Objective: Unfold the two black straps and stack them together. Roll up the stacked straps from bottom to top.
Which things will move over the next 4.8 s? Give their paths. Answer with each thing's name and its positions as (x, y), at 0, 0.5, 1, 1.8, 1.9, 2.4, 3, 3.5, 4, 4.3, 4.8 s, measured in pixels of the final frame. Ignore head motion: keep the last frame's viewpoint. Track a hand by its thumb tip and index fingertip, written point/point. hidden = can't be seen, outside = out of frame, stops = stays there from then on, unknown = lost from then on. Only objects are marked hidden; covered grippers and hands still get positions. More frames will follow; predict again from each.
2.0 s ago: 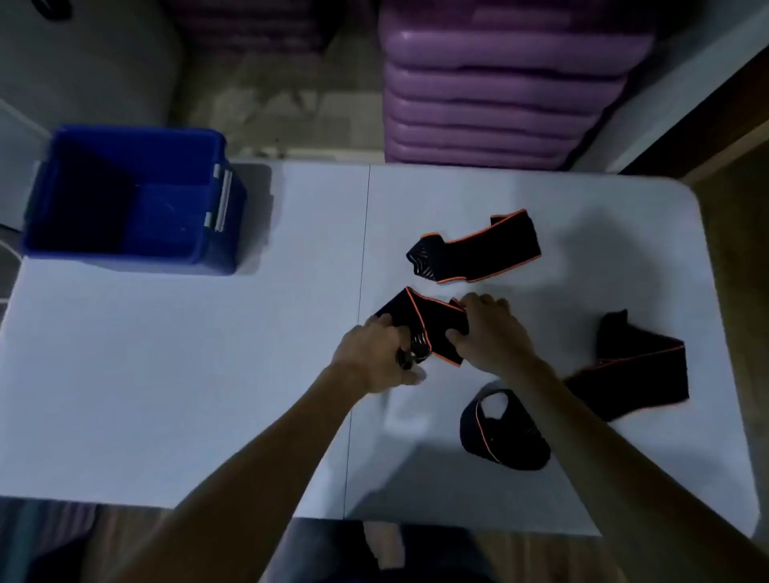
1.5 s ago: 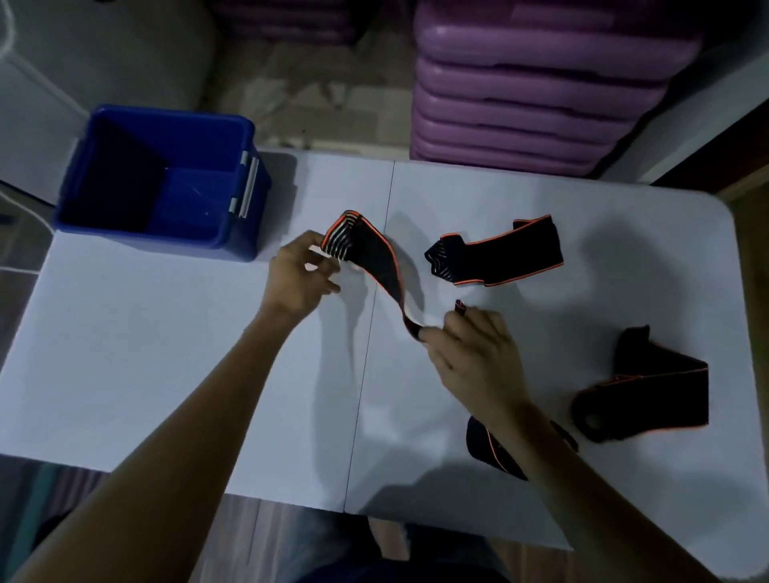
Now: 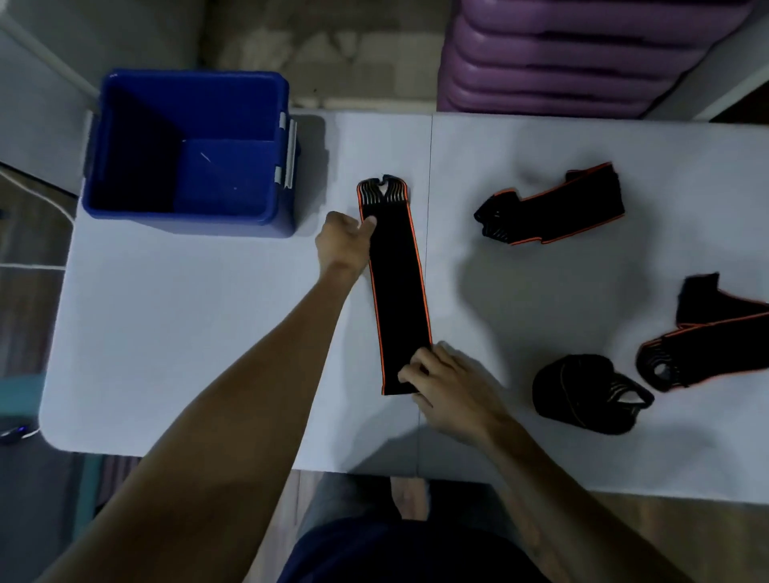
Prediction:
black strap with orange edges: (398, 286) (398, 286) (381, 272) (381, 272) (381, 272) (381, 272) (381, 272) (379, 298) (397, 302) (397, 297) (394, 293)
black strap with orange edges: (555, 209) (555, 209) (555, 209) (558, 180) (563, 175) (507, 210) (398, 292) (397, 297) (395, 297) stops
left hand: (373, 217)/(360, 231) (388, 339)/(391, 294) (446, 274)/(442, 249) (528, 227)/(539, 190) (564, 229)/(562, 194) (475, 266)/(480, 278) (379, 320)/(357, 312) (386, 206)/(376, 204) (376, 202)/(374, 205) (380, 231)/(365, 236) (374, 265)/(361, 261)
right hand: (419, 397)/(405, 379) (407, 410)/(394, 380) (497, 306)/(491, 282) (581, 140)/(562, 163) (593, 132)/(574, 150) (550, 113)/(537, 109) (410, 205)/(403, 209) (435, 204)/(436, 207) (418, 209)/(424, 207) (432, 224)/(427, 224) (422, 279)/(415, 274)

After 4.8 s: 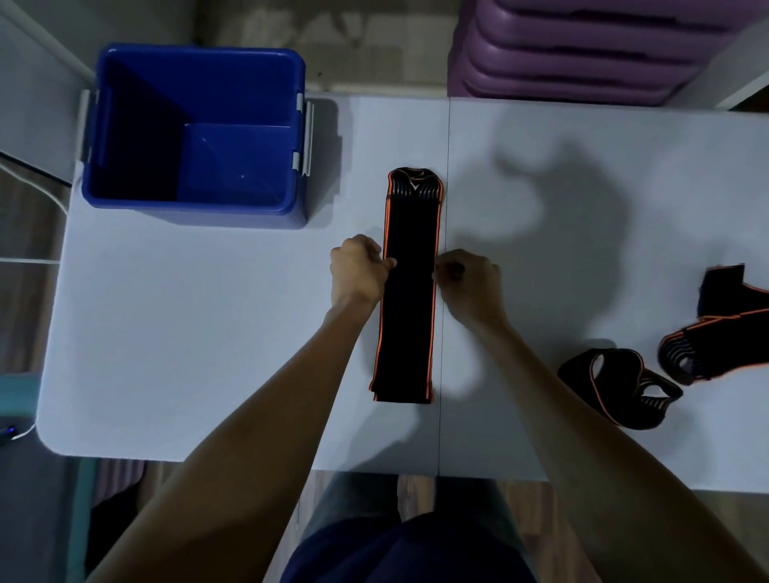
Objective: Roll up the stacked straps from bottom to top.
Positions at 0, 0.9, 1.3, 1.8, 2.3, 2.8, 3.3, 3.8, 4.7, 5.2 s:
black strap with orange edges: (408, 286) (407, 280) (410, 282) (411, 278) (411, 268) (410, 262) (411, 256) (412, 243) (414, 226) (418, 218)
black strap with orange edges: (410, 286) (413, 297) (416, 300) (415, 294) (413, 279) (412, 269) (412, 260) (412, 245) (416, 225) (419, 215)
left hand: (393, 258)/(378, 254) (371, 367)/(372, 385) (396, 405)/(400, 375) (405, 366)/(398, 358) (393, 378)/(399, 346) (396, 331)/(387, 324) (402, 333)/(395, 310) (407, 303)/(405, 268) (405, 252)/(394, 241) (406, 216)/(393, 220)
right hand: (443, 272)/(436, 266) (451, 394)/(438, 374) (426, 413)/(429, 392) (436, 385)/(435, 370) (430, 372)/(430, 364) (424, 365)/(428, 335) (421, 342)/(424, 303) (421, 289)/(434, 274) (433, 250)/(442, 240) (432, 229)/(442, 221)

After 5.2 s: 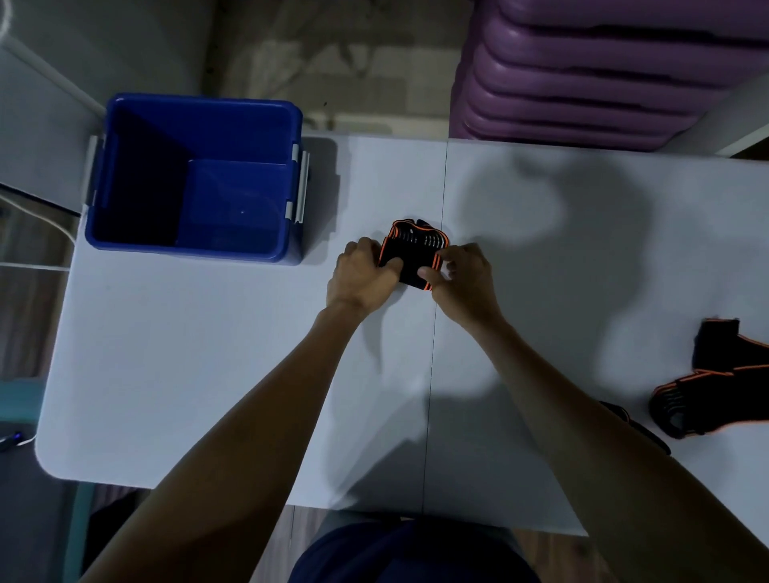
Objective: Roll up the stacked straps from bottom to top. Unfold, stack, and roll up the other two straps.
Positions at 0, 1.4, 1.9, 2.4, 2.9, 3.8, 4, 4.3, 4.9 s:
black strap with orange edges: (412, 256) (392, 286) (263, 329) (251, 329) (243, 336) stops
black strap with orange edges: (412, 256) (392, 286) (263, 329) (251, 329) (243, 336) stops
black strap with orange edges: (627, 420) (627, 420) (627, 420) (627, 420) (627, 420) (521, 362) (501, 362) (500, 378) (522, 340)
left hand: (397, 261)/(385, 262) (416, 316)/(380, 268) (241, 343)/(232, 327) (222, 346)/(199, 322) (508, 390)/(493, 376) (471, 383)/(452, 374) (469, 406)/(436, 396) (491, 415)/(460, 367) (512, 385)/(475, 336)
right hand: (423, 272)/(434, 263) (405, 294)/(409, 274) (264, 330)/(261, 296) (274, 336)/(289, 303) (621, 428)/(619, 412) (621, 349)/(638, 334) (604, 354)/(614, 361) (551, 374)/(540, 392) (560, 298)/(557, 291)

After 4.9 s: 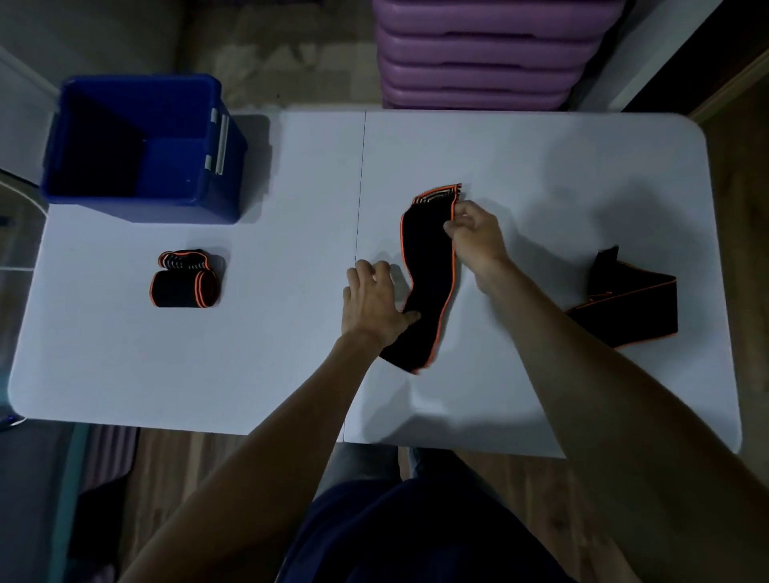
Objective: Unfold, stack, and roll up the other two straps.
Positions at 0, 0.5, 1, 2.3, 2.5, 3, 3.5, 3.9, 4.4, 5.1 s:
black strap with orange edges: (429, 276) (450, 259) (444, 242) (444, 242) (444, 242) (444, 242) (446, 260) (448, 258) stops
black strap with orange edges: (630, 305) (630, 305) (630, 305) (648, 223) (599, 239) (463, 246) (447, 262) (448, 261) (447, 256) (448, 254)
left hand: (418, 314)/(385, 273) (437, 310)/(438, 251) (516, 293)/(510, 263) (638, 308)/(612, 301) (583, 295)/(583, 305) (458, 312)/(440, 314) (436, 203)/(415, 202) (430, 181)/(424, 176) (414, 215)/(420, 219) (421, 315)/(423, 328)
right hand: (451, 231)/(445, 224) (467, 280)/(471, 252) (581, 300)/(569, 270) (761, 178)/(722, 186) (705, 164)/(682, 167) (505, 177)/(492, 171) (469, 190)/(474, 193) (473, 181)/(477, 178) (492, 205)/(483, 209) (487, 323)/(479, 335)

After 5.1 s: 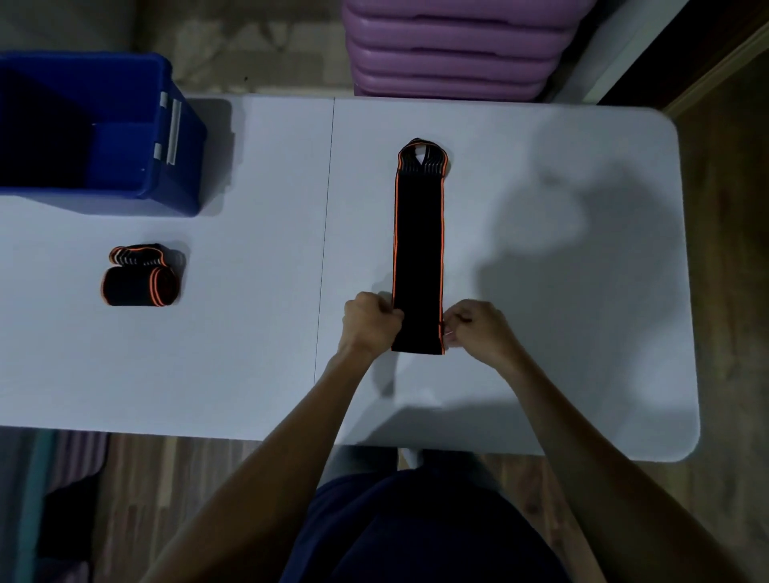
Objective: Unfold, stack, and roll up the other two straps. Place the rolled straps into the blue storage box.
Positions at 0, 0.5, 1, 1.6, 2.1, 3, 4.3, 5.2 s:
black strap with orange edges: (419, 250) (420, 250) (421, 244) (421, 230) (420, 222) (421, 213) (438, 165) (53, 92)
black strap with orange edges: (419, 250) (422, 255) (423, 248) (422, 231) (421, 221) (422, 211) (439, 163) (45, 90)
left hand: (389, 314)/(391, 327) (395, 361)/(405, 327) (406, 319)/(401, 303) (396, 325)/(403, 298) (408, 289)/(400, 288) (417, 280)/(407, 244) (428, 154)/(406, 165) (37, 79)/(75, 93)
right hand: (456, 322)/(448, 334) (440, 366)/(436, 324) (437, 321)/(443, 297) (427, 317)/(420, 287) (429, 288)/(421, 275) (426, 263)/(428, 250) (437, 164)/(451, 178) (91, 82)/(91, 75)

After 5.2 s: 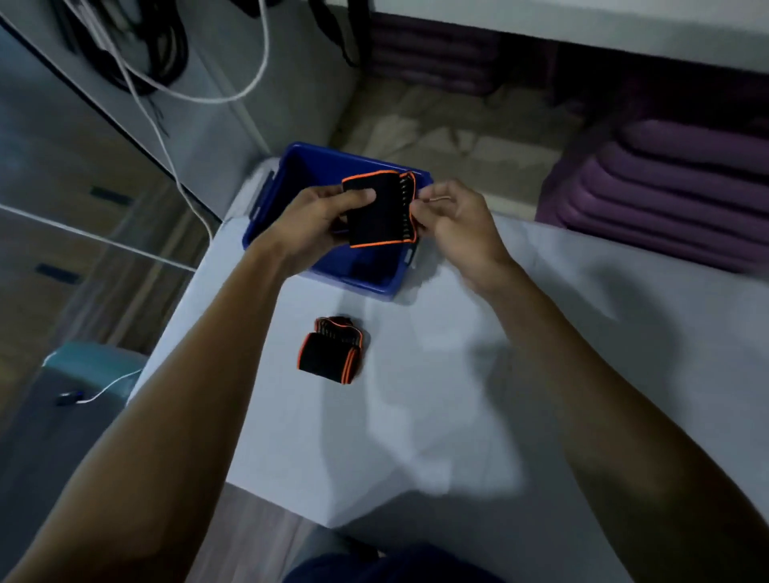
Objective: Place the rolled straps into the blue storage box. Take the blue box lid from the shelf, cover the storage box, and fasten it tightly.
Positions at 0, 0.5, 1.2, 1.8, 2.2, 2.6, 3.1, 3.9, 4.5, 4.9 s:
black strap with orange edges: (332, 353) (332, 353) (332, 353) (326, 352) (297, 313) (304, 220) (327, 247) hidden hidden hidden
black strap with orange edges: (332, 353) (332, 353) (332, 353) (326, 352) (297, 313) (304, 220) (327, 247) hidden hidden hidden
black strap with orange edges: (380, 210) (345, 251) (362, 261) (362, 261) (362, 261) hidden hidden hidden hidden hidden
black strap with orange edges: (380, 210) (345, 251) (362, 261) (362, 261) (362, 261) hidden hidden hidden hidden hidden
left hand: (372, 198)/(375, 203) (360, 245)/(359, 251) (340, 211)/(339, 202) (319, 361)/(311, 383) (285, 310)/(279, 311) (299, 210)/(294, 205) (321, 233)/(317, 233) unknown
right hand: (411, 208)/(415, 203) (372, 248)/(372, 236) (377, 259)/(376, 262) (336, 352)/(339, 327) (313, 329)/(316, 294) (327, 230)/(320, 241) (332, 248)/(329, 259) unknown

